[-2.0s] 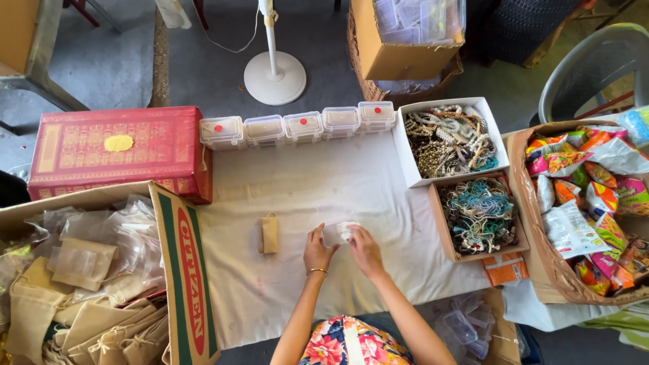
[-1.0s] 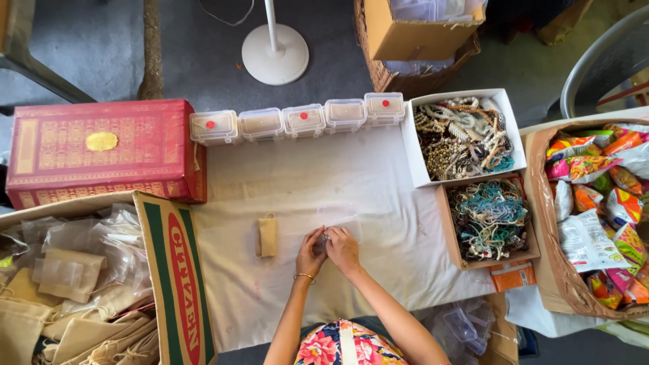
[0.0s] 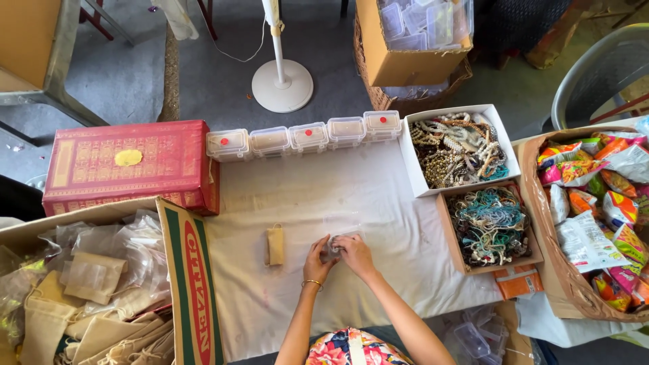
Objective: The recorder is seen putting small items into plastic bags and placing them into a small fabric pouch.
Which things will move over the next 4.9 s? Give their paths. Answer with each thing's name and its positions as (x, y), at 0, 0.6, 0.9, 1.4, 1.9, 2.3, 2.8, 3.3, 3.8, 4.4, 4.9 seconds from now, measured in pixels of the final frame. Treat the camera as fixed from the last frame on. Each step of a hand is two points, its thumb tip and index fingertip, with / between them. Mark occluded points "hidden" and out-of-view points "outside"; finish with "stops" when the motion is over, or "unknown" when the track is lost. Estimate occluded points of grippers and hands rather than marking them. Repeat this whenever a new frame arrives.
crumpled white wiping cloth: (334, 246) (351, 236) (349, 236) (334, 246) (348, 238) (330, 245) (351, 238) (333, 242) (351, 236) (341, 243) (348, 239)
right hand: (343, 250)/(334, 244) (352, 240)/(348, 233) (351, 238)/(351, 233) (337, 249)/(335, 244) (347, 239)/(347, 236) (336, 246)/(334, 238) (357, 246)/(352, 247) (342, 247)/(333, 245) (352, 241)/(347, 234) (343, 242)/(347, 236) (344, 244)/(346, 234)

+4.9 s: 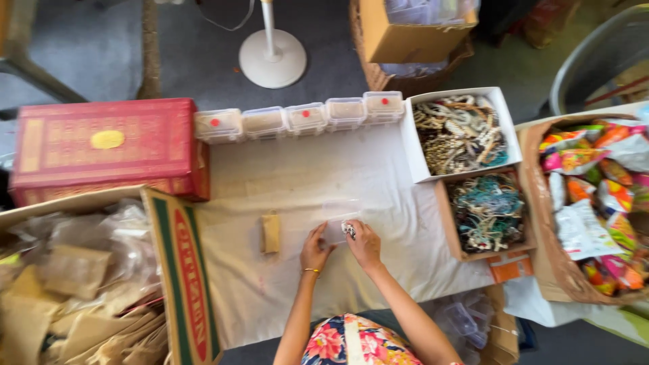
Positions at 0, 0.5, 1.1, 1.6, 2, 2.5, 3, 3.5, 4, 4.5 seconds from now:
crumpled white wiping cloth: (348, 229) (335, 233) (345, 232) (331, 235) (347, 226) (348, 222) (340, 228) (344, 228) (334, 229) (352, 229)
right hand: (344, 234)/(346, 224) (336, 232)/(337, 228) (350, 235)/(346, 236) (336, 234)/(331, 230) (349, 229)/(346, 226) (351, 226)/(351, 220) (343, 230)/(344, 224) (345, 232)/(340, 227) (338, 232)/(335, 226) (353, 235)/(347, 238)

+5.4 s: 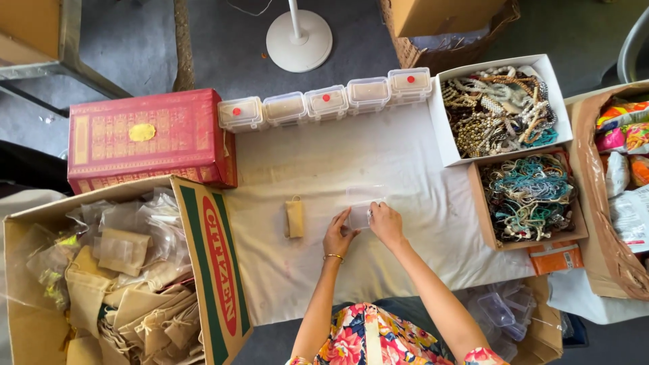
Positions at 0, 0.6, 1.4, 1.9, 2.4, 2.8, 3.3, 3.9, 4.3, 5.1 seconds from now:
clear plastic box with hinged lid: (360, 216) (361, 215) (363, 216) (364, 214) (361, 217) (363, 213) (365, 215) (365, 215) (368, 217) (374, 215)
small folded tan fabric pouch: (294, 218) (294, 218) (294, 218) (294, 218) (294, 218) (294, 218) (294, 218) (294, 218) (296, 217) (377, 214)
crumpled white wiping cloth: (371, 212) (371, 211) (357, 216) (354, 215) (371, 212) (356, 216) (449, 178) stops
left hand: (361, 232)/(349, 206) (361, 233)/(349, 207) (359, 232)/(349, 205) (360, 232)/(350, 206) (361, 233)/(349, 207) (359, 234)/(349, 207) (359, 232)/(347, 206) (320, 219)/(299, 206) (303, 221)/(286, 214) (369, 219)/(370, 208)
right hand: (372, 214)/(373, 210) (372, 216)/(369, 208) (364, 226)/(356, 219) (363, 223)/(357, 222) (376, 216)/(376, 206) (357, 219)/(356, 211) (440, 185)/(447, 178) (381, 224)/(382, 212) (381, 223)/(385, 205) (381, 224)/(386, 205)

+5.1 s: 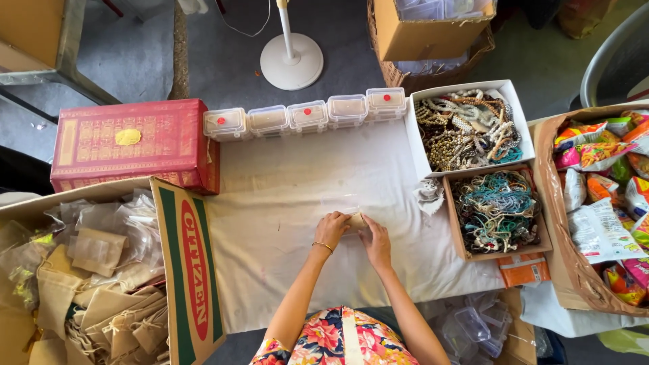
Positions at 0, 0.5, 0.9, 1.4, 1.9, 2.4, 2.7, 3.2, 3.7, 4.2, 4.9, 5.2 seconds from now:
small folded tan fabric pouch: (354, 221) (344, 223) (342, 226) (340, 223) (342, 223) (341, 219) (340, 221) (343, 220) (348, 219) (348, 220) (345, 215) (342, 217)
crumpled white wiping cloth: (430, 195) (430, 195) (430, 195) (430, 195) (430, 195) (430, 195) (430, 195) (430, 195) (430, 195) (430, 195) (395, 234) (378, 235)
left hand: (348, 227)/(350, 216) (326, 224)/(317, 212) (326, 225)/(320, 214) (333, 223)/(319, 211) (318, 210)/(322, 211) (330, 220)/(321, 213) (329, 221)/(329, 212) (337, 235)/(331, 211) (339, 233)/(331, 211) (339, 234)/(332, 211) (336, 229)/(324, 203) (335, 231)/(323, 204)
right hand: (359, 232)/(364, 214) (367, 223)/(373, 211) (362, 218)/(363, 206) (357, 222)/(361, 202) (361, 216)/(358, 205) (359, 220)/(358, 204) (358, 219)/(357, 204) (359, 218)/(358, 203) (361, 218)/(360, 204) (401, 204)/(411, 194) (399, 245)/(397, 237) (384, 245)/(380, 226)

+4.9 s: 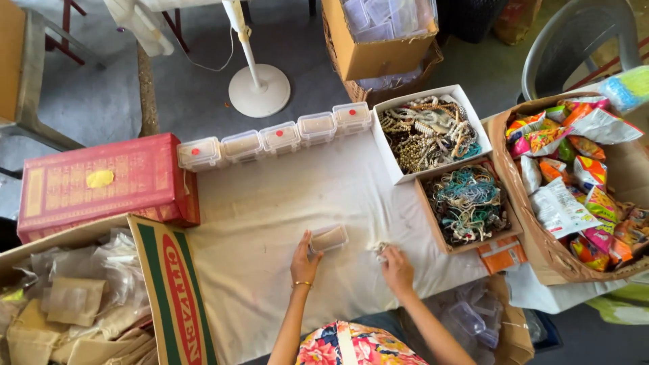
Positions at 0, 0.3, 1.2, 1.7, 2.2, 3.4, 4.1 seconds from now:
small folded tan fabric pouch: (329, 239) (327, 240) (322, 247) (319, 250) (322, 248) hidden hidden
crumpled white wiping cloth: (381, 250) (364, 254) (318, 243) (332, 242) (337, 236) (326, 238) (323, 248)
right hand: (387, 260)/(383, 252) (372, 262)/(365, 244) (321, 251)/(315, 239) (337, 255)/(326, 243) (338, 247)/(331, 236) (333, 242)/(324, 229) (330, 255)/(321, 249)

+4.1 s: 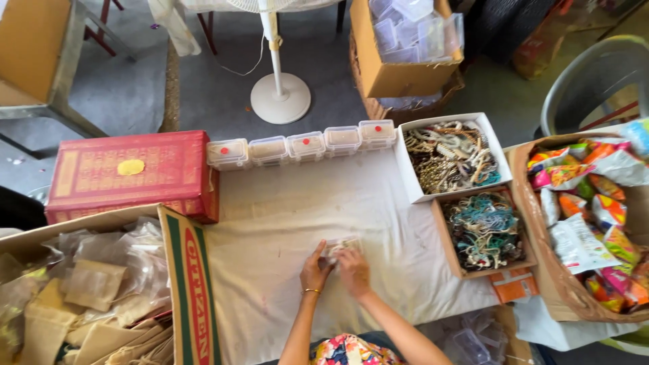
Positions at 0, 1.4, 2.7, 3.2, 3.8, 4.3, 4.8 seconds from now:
clear plastic box with hinged lid: (342, 251) (346, 247) (337, 250) (341, 252) (339, 250) (351, 251) (341, 228)
small folded tan fabric pouch: hidden hidden (334, 251) (336, 252) (336, 251) (351, 252) (346, 228)
crumpled white wiping cloth: (338, 251) (333, 247) (346, 238) (352, 250) (352, 243) (390, 249) (388, 253)
left hand: (333, 265)/(323, 239) (329, 266)/(323, 239) (332, 266)/(321, 238) (335, 268)/(324, 239) (336, 266)/(323, 238) (344, 273)/(331, 243) (338, 242)/(337, 213)
right hand: (343, 260)/(335, 253) (335, 256)/(328, 248) (346, 249)/(340, 238) (352, 261)/(345, 252) (353, 251)/(347, 238) (386, 260)/(385, 246) (383, 261)/(384, 248)

